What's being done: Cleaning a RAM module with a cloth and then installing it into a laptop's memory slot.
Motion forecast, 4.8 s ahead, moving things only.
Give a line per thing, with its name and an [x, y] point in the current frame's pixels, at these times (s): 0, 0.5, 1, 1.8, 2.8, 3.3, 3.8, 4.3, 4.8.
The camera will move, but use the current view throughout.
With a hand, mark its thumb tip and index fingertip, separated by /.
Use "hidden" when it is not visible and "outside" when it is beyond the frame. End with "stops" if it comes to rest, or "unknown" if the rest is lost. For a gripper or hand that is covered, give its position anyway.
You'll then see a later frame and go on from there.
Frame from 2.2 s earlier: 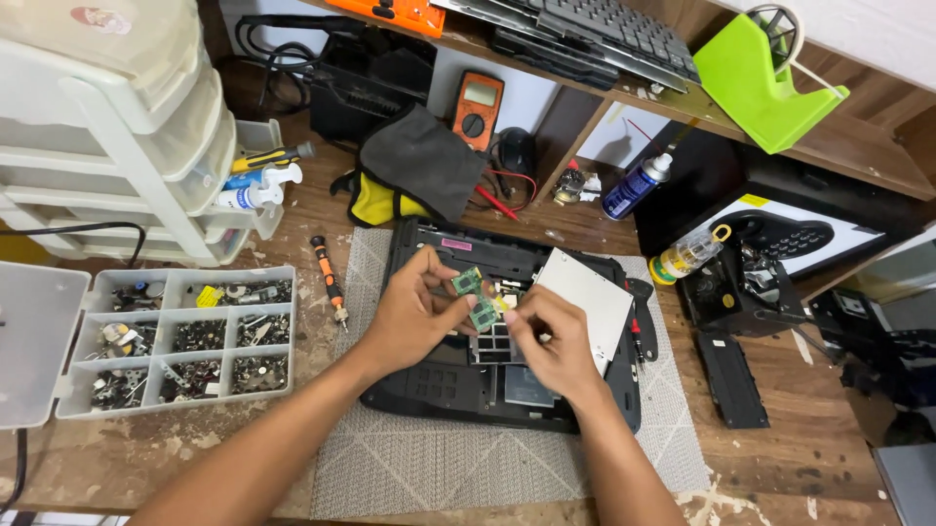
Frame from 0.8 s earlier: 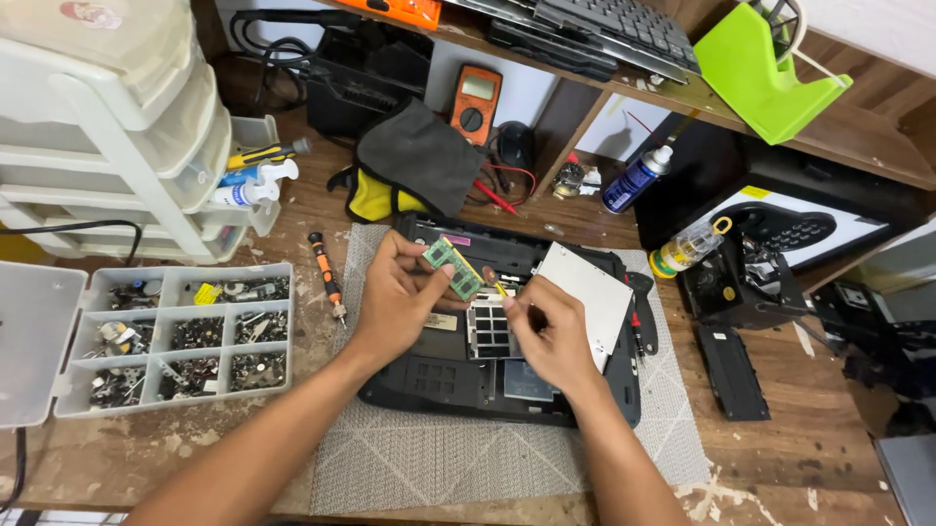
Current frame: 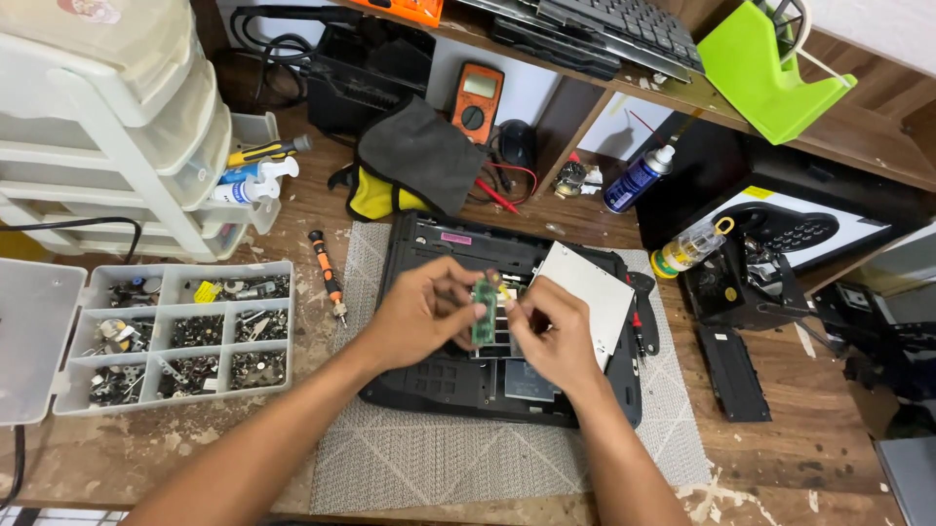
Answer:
green RAM module: [484, 313] [482, 306] [478, 299] [465, 278] [461, 273] [485, 315] [480, 304] [477, 297] [467, 284]
small yellow-handled brush: [506, 292] [500, 297] [502, 300] [497, 308] [497, 306] [531, 275] [506, 292] stops
left hand: [481, 313]/[479, 282] [476, 305]/[474, 279] [473, 298]/[467, 276] [458, 281]/[443, 261] [455, 274]/[440, 254] [481, 313]/[479, 284] [477, 303]/[471, 281] [470, 296]/[461, 275] [461, 286]/[448, 266]
right hand: [510, 301]/[523, 324] [507, 301]/[517, 324] [506, 301]/[517, 327] [503, 309]/[516, 332] [501, 313]/[521, 335] [534, 283]/[538, 307] [508, 299]/[516, 321] [507, 300]/[518, 323] [509, 301]/[522, 325]

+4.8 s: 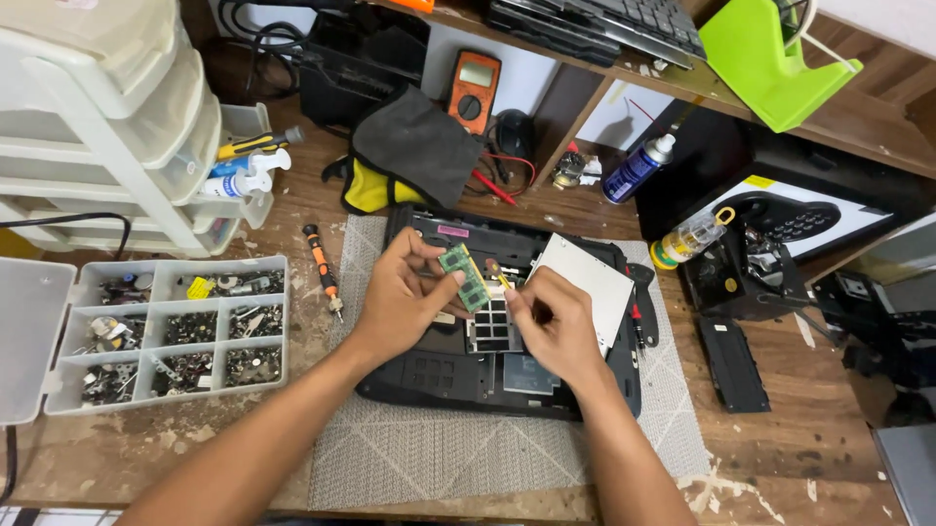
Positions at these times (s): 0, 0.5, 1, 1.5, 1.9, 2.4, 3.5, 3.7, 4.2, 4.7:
green RAM module: [464, 278] [458, 270] [455, 269] [455, 268] [454, 267] [484, 307] [478, 296] [475, 290] [468, 279] [462, 273]
left hand: [458, 280]/[444, 259] [452, 272]/[435, 254] [449, 270]/[430, 252] [446, 270]/[428, 255] [447, 270]/[428, 253] [477, 305]/[474, 277] [470, 294]/[465, 268] [468, 291]/[461, 268] [461, 280]/[448, 260] [454, 274]/[436, 257]

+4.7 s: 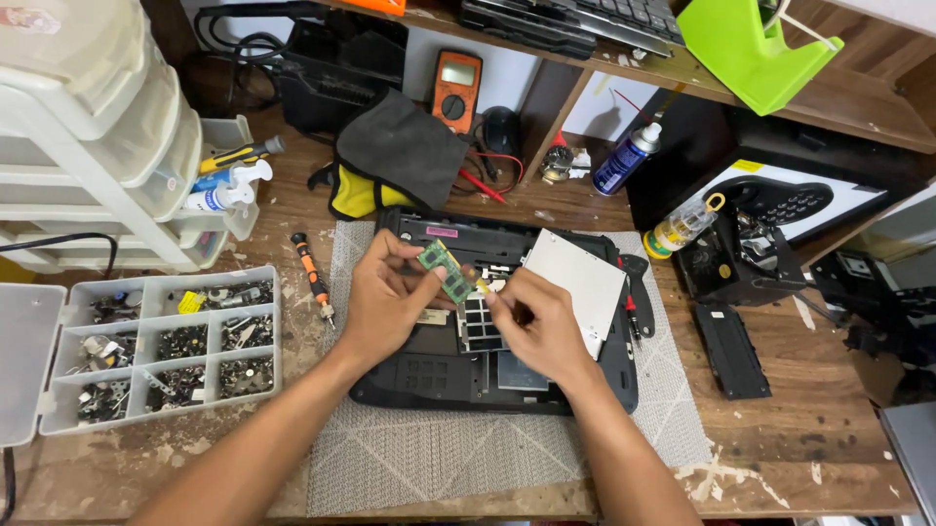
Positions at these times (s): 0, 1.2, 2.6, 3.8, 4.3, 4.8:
green RAM module: [446, 272] [436, 260] [466, 298] [447, 276] [446, 271] [467, 306]
small yellow-handled brush: [483, 288] [490, 286] [492, 283] [489, 291] [481, 304] [502, 274]
left hand: [438, 273]/[420, 257] [427, 263]/[404, 248] [457, 299]/[450, 275] [440, 274]/[425, 260] [439, 274]/[426, 257] [461, 303]/[459, 276]

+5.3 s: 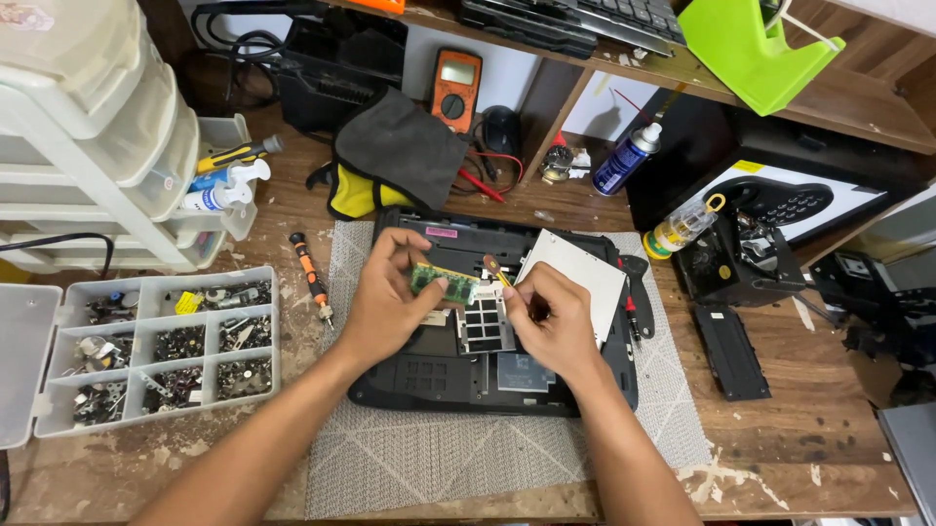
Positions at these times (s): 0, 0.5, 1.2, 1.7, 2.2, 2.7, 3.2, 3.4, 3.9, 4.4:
green RAM module: [443, 283] [441, 285] [452, 299] [452, 297] [447, 273] [451, 283] [452, 272] [455, 258] [465, 275] [466, 280]
small yellow-handled brush: [503, 279] [490, 297] [497, 281] [501, 279] [489, 305] [479, 292] [485, 294] [482, 296] [480, 293] [475, 293]
left hand: [438, 284]/[418, 250] [442, 291]/[425, 252] [450, 304]/[434, 254] [452, 302]/[437, 254] [446, 276]/[427, 247] [454, 290]/[435, 254] [448, 274]/[434, 253] [448, 272]/[443, 244] [458, 298]/[454, 242] [458, 295]/[449, 243]
right hand: [504, 287]/[520, 309] [493, 304]/[512, 323] [499, 291]/[519, 314] [501, 289]/[518, 311] [492, 311]/[516, 330] [486, 302]/[506, 325] [489, 299]/[508, 325] [486, 304]/[508, 326] [483, 301]/[506, 325] [477, 301]/[501, 326]

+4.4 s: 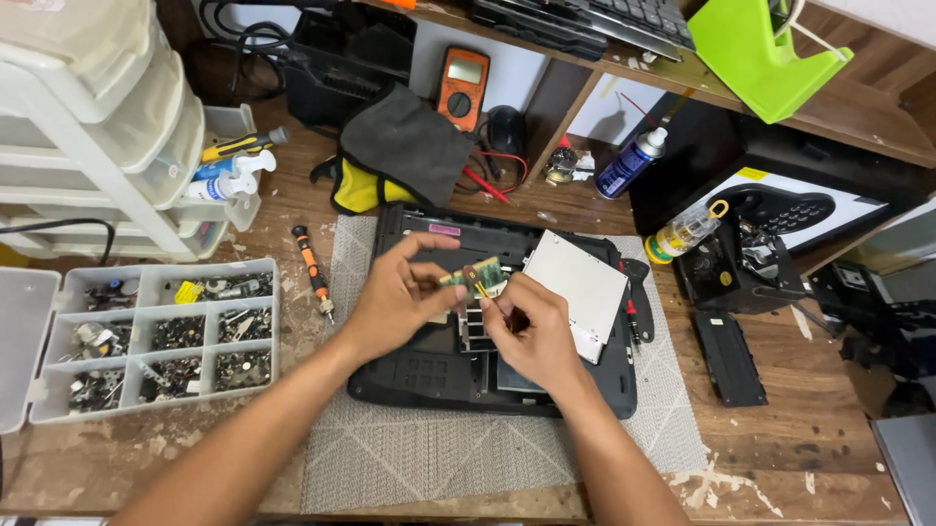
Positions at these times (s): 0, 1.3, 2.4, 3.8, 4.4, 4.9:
green RAM module: [472, 278] [468, 257] [455, 297] [454, 283] [463, 297] [455, 285]
small yellow-handled brush: [481, 291] [485, 292] [482, 321] [472, 312] stops
left hand: [464, 293]/[456, 240] [461, 282]/[445, 242] [454, 352]/[485, 265] [463, 336]/[481, 259] [469, 350]/[487, 269] [467, 339]/[483, 260]
right hand: [483, 299]/[505, 325] [489, 300]/[509, 324] [484, 324]/[509, 342] [475, 318]/[488, 338] stops

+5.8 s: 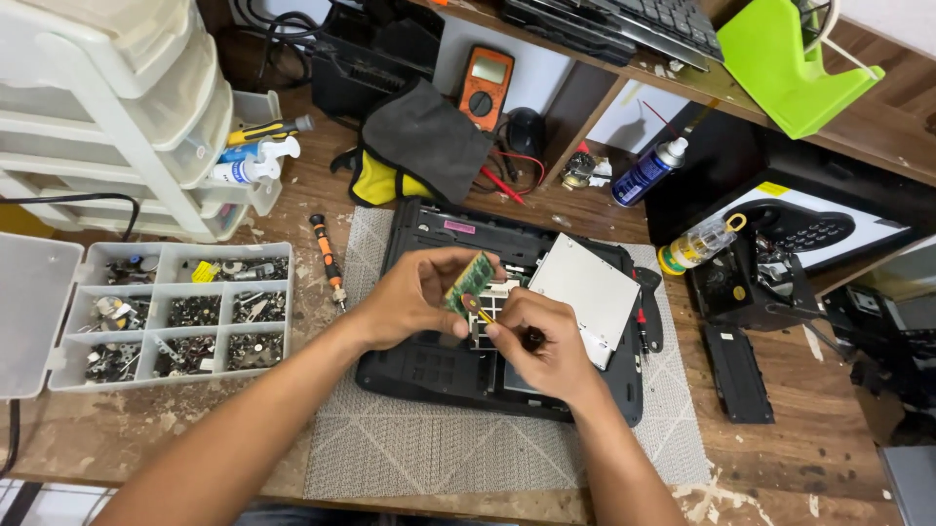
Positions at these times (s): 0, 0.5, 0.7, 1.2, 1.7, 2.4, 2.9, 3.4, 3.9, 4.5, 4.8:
small yellow-handled brush: [484, 316] [482, 322] [476, 323] [479, 323] [480, 326] [487, 328] [492, 306] [487, 316] [497, 300] stops
left hand: [474, 337]/[496, 261] [481, 351]/[497, 267] [480, 345]/[492, 256] [475, 343]/[488, 253] [480, 355]/[492, 259] [482, 351]/[493, 259] [483, 348]/[493, 258] [482, 343]/[491, 256] stops

